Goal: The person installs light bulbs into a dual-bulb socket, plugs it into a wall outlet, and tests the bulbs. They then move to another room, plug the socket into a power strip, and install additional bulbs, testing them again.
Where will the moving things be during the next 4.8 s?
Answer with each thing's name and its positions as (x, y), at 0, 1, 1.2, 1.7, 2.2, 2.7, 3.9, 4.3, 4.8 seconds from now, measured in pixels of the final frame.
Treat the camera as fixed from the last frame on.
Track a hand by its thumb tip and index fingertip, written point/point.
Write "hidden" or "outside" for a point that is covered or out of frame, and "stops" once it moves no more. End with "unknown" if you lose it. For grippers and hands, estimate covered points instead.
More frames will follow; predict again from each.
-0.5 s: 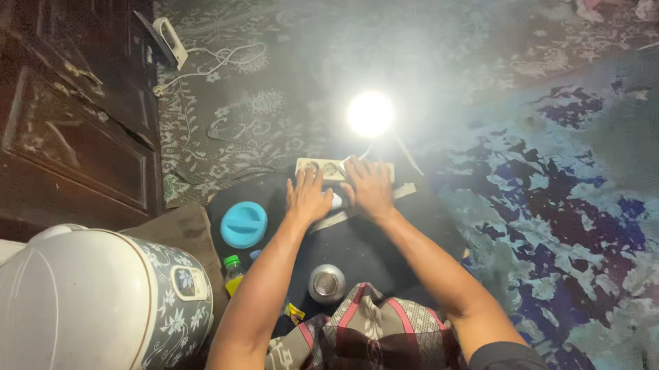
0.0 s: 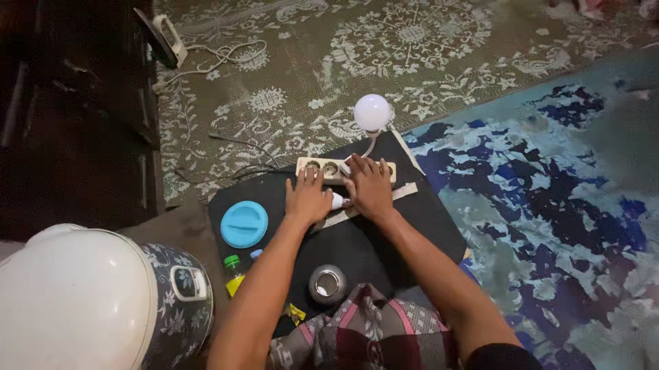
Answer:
white gooseneck lamp socket with large bulb: (372, 129) (371, 133) (370, 135) (369, 134) (372, 136) (372, 135) (332, 113) (318, 117) (312, 120)
small white LED bulb: (339, 201) (339, 201) (339, 201) (339, 201) (339, 201) (339, 201) (339, 201) (339, 201) (324, 201)
left hand: (330, 192)/(320, 168) (356, 172)/(348, 161) (357, 171)/(348, 163) (356, 173)/(348, 160) (357, 173)/(350, 162) (358, 172)/(346, 162) (337, 164)/(322, 161) (324, 169)/(310, 164) (322, 175)/(306, 169)
right hand: (346, 180)/(350, 160) (361, 189)/(368, 163) (361, 188)/(368, 162) (360, 188)/(368, 163) (360, 188)/(367, 164) (360, 188)/(368, 162) (357, 190)/(368, 163) (337, 203)/(343, 174) (327, 216)/(323, 192)

